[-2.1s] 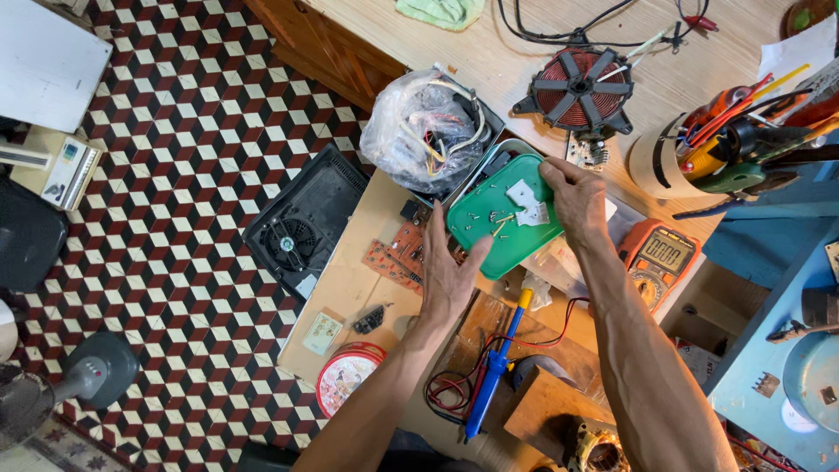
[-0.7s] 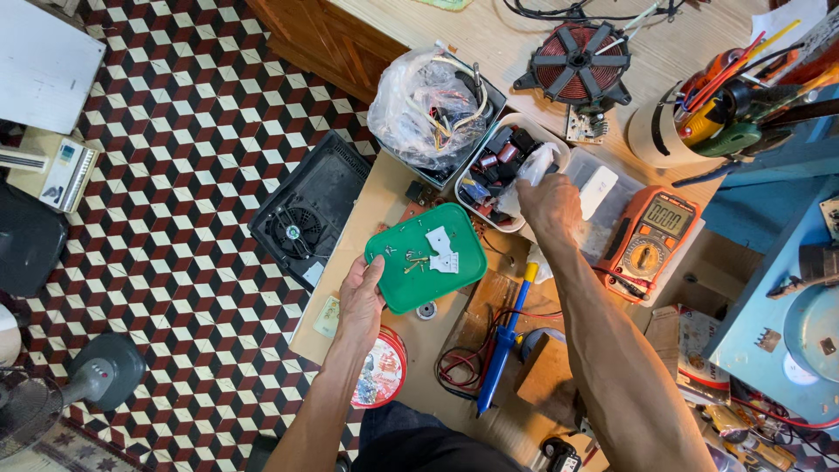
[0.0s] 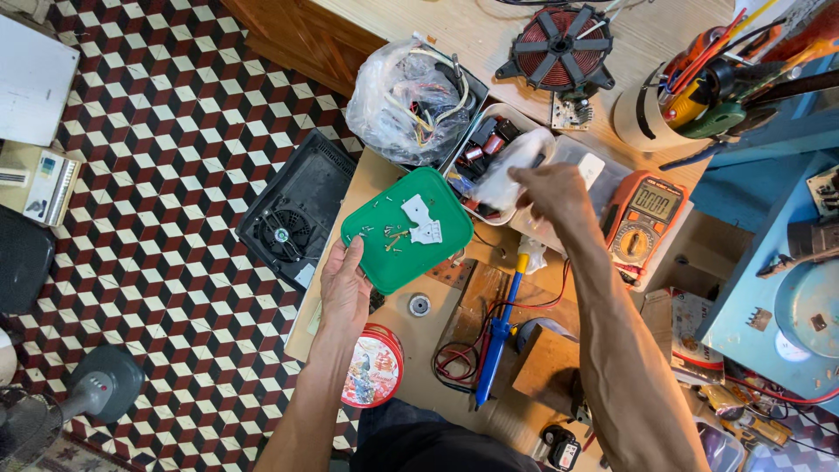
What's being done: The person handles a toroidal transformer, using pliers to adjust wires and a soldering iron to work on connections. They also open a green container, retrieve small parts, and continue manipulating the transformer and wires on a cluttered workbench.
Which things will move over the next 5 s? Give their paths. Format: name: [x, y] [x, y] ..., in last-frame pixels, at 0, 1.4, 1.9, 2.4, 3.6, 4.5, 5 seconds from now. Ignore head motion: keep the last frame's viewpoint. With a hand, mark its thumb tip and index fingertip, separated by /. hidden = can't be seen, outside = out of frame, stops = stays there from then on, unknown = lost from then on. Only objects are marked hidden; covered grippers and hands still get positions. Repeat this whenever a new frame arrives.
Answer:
green lid with screws and white scraps: [406, 229] [517, 167] [519, 173] [510, 177] [338, 260] [374, 279] [371, 284]
white tub of electronic components: [496, 163] [496, 163] [510, 184] [505, 188] [335, 266] [376, 282] [372, 280]
left hand: [355, 240]/[361, 231] [466, 190]/[457, 190] [471, 198]/[461, 192] [482, 208]/[452, 201] [287, 272]/[293, 257] [345, 263]/[345, 249] [447, 206]/[432, 186]
right hand: [513, 173]/[519, 186] [566, 145]/[557, 144] [566, 147]/[560, 145] [555, 149]/[548, 144] [384, 264]/[380, 259] [430, 296]/[430, 289] [498, 217]/[496, 216]

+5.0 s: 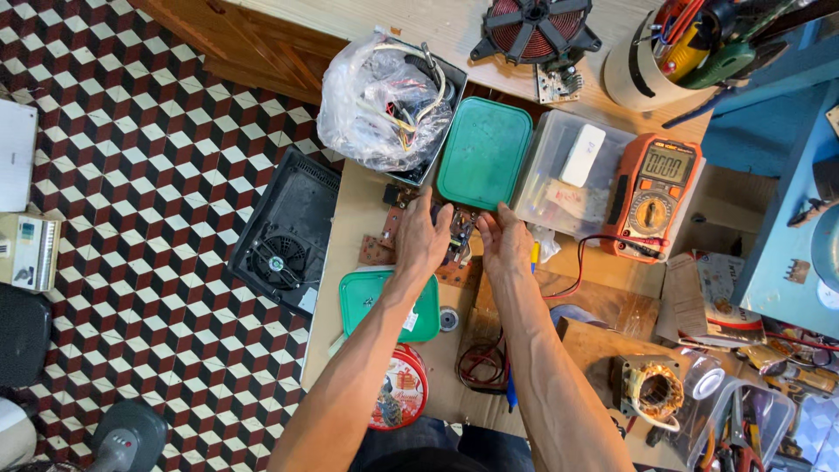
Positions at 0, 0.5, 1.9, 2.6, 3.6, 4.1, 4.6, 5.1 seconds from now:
plain green lid: [484, 153] [485, 137] outside outside outside stops
white tub of sandpaper and scraps: [482, 161] [482, 145] outside outside outside outside outside outside
left hand: [449, 207]/[428, 188] [446, 175]/[436, 163] [565, 466]/[590, 464] outside outside outside outside outside
right hand: [504, 206]/[502, 205] [501, 196]/[499, 197] outside outside outside outside outside outside

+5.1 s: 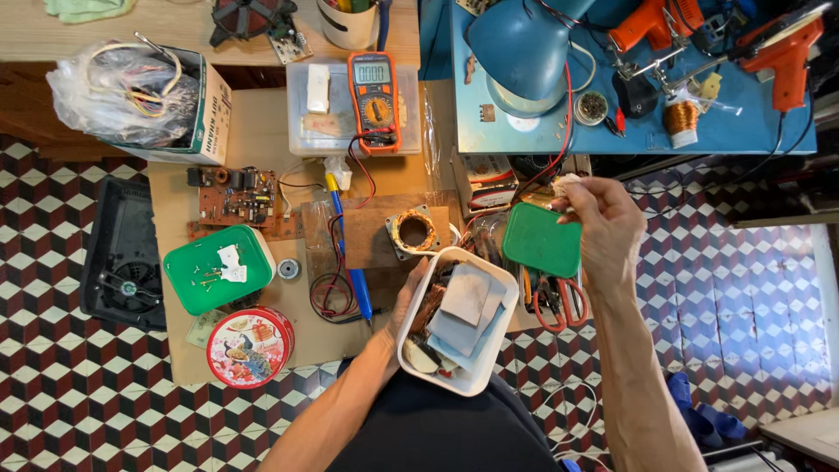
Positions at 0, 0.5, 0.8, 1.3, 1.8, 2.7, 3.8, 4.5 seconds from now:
plain green lid: [543, 239] [543, 239] [557, 239] [559, 239] [502, 376] [461, 381] [37, 40] [233, 55]
white tub of sandpaper and scraps: [458, 321] [436, 347] [452, 342] [466, 329] [466, 310] [467, 338] [130, 81] [243, 72]
white binding string: [566, 187] [500, 107] stops
left hand: [423, 259]/[473, 264] [387, 282]/[446, 289] [402, 281]/[463, 289] [411, 275]/[466, 273] [425, 279]/[475, 275] [401, 306]/[431, 293] [149, 128]/[178, 132] [240, 101]/[240, 103]
right hand: [572, 184]/[567, 181] [567, 145]/[569, 134] [591, 242]/[609, 255] [589, 247]/[590, 245] [548, 304]/[537, 288] [478, 272]/[469, 262] [149, 5]/[204, 17] [464, 200]/[472, 194]

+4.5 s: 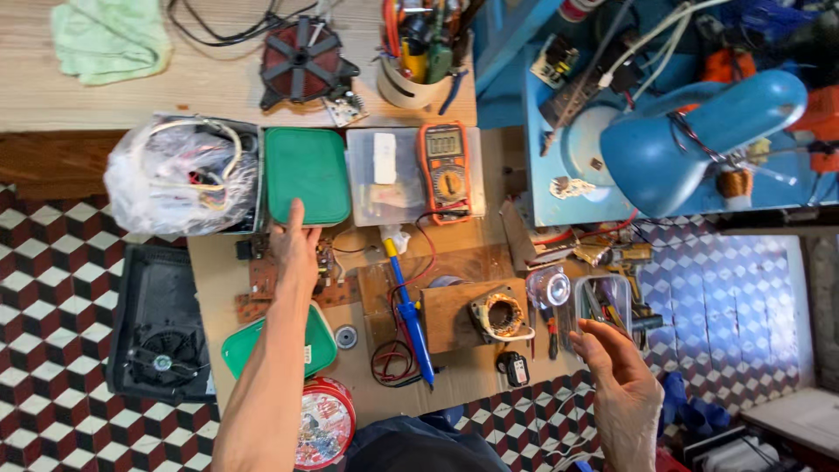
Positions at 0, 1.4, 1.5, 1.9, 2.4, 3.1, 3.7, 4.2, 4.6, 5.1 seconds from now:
plain green lid: [307, 176] [317, 207] stops
white tub of sandpaper and scraps: [308, 182] [317, 213] stops
white binding string: [572, 187] [606, 195] [622, 201] [640, 276] [633, 299] [597, 323] [717, 321] [670, 360] [648, 353] [624, 351]
left hand: [299, 206]/[289, 199] [621, 351]/[606, 326] [649, 326]/[636, 306] [689, 318]/[672, 297] [676, 357]/[662, 341] [640, 358]/[627, 346] [748, 410]/[721, 386] [727, 409]/[708, 389] [641, 407]/[632, 396] [532, 371]/[490, 363]
right hand: [594, 345]/[591, 329] [645, 207]/[635, 204] [666, 221]/[654, 217] [693, 310]/[685, 299] [670, 361]/[669, 330] [668, 368]/[648, 359] [655, 368]/[640, 360] [735, 411]/[717, 385] [660, 413]/[651, 400] [664, 396]/[654, 391]

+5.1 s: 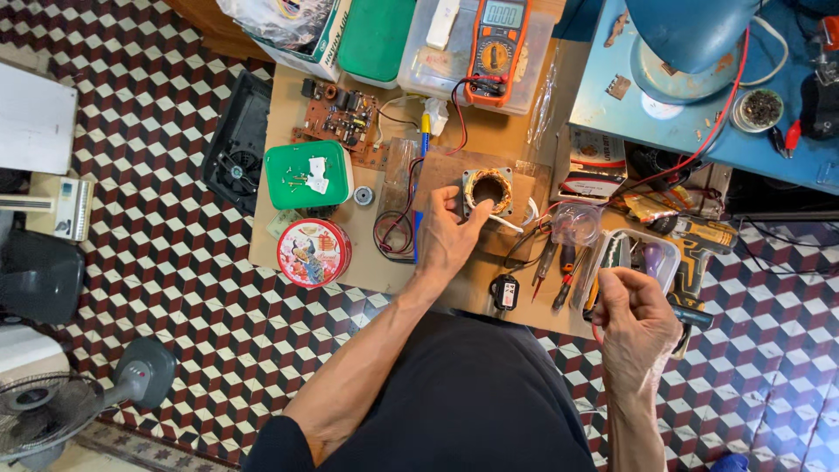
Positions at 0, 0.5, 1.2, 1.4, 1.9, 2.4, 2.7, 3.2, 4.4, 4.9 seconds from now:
white binding string: [611, 254] [547, 189] [641, 124] [675, 100] [689, 96] [694, 92] [691, 92] [685, 103] [699, 95] [723, 93]
copper-wound toroidal transformer (stator): [488, 191] [498, 198] [568, 179] [590, 167] [599, 164] [599, 165] [596, 165] [597, 169] [604, 168] [630, 167]
left hand: [488, 209]/[458, 195] [489, 198]/[470, 177] [555, 158]/[556, 151] [583, 128]/[584, 134] [582, 116]/[597, 124] [582, 117]/[595, 128] [579, 119]/[592, 133] [579, 122]/[590, 137] [589, 108]/[604, 120] [620, 119]/[629, 103]
right hand: [609, 278]/[605, 276] [555, 199]/[548, 201] [638, 135]/[632, 137] [677, 114]/[666, 115] [690, 110]/[671, 106] [697, 107]/[679, 106] [695, 106]/[678, 105] [687, 114]/[672, 114] [702, 114]/[677, 112] [727, 115]/[694, 113]

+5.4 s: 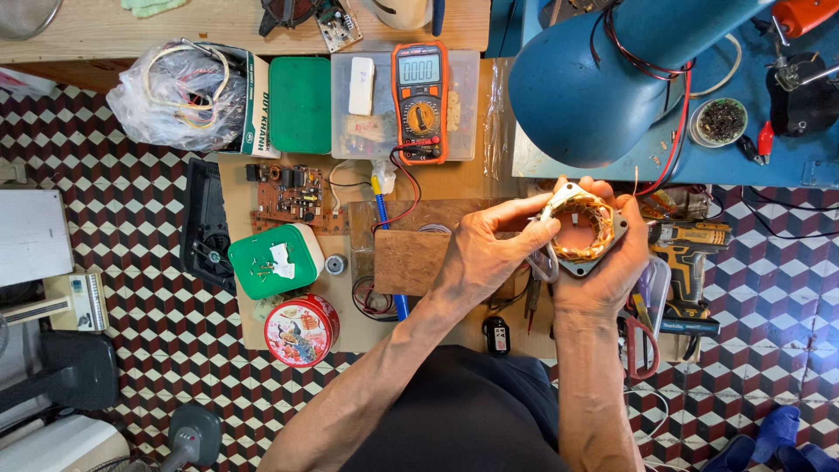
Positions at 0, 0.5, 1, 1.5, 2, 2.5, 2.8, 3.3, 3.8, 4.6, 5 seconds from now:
white binding string: [636, 182] [609, 190] [594, 205] [556, 217] [544, 250] [542, 272] [541, 275] [544, 292] stops
copper-wound toroidal transformer (stator): [581, 229] [575, 238] [540, 247] [502, 260] [490, 284] [483, 301] [482, 303] [481, 310] [477, 314] [486, 311] [483, 308]
left hand: [553, 226]/[555, 196] [562, 255]/[553, 210] [515, 256]/[515, 219] [467, 260]/[478, 238] [458, 275]/[475, 259] [452, 289]/[468, 277] [452, 291]/[469, 279] [449, 295]/[464, 279] [438, 294]/[461, 283] [451, 300]/[469, 282] [452, 297]/[465, 281]
right hand: [636, 201]/[616, 200] [612, 211]/[590, 194] [598, 221]/[578, 217] [559, 240]/[549, 232] [551, 272]/[544, 265] [539, 288]/[535, 280] [538, 294]/[534, 286] [537, 303]/[532, 293] [541, 307]/[532, 297] [549, 308]/[543, 297] [542, 302]/[536, 293]

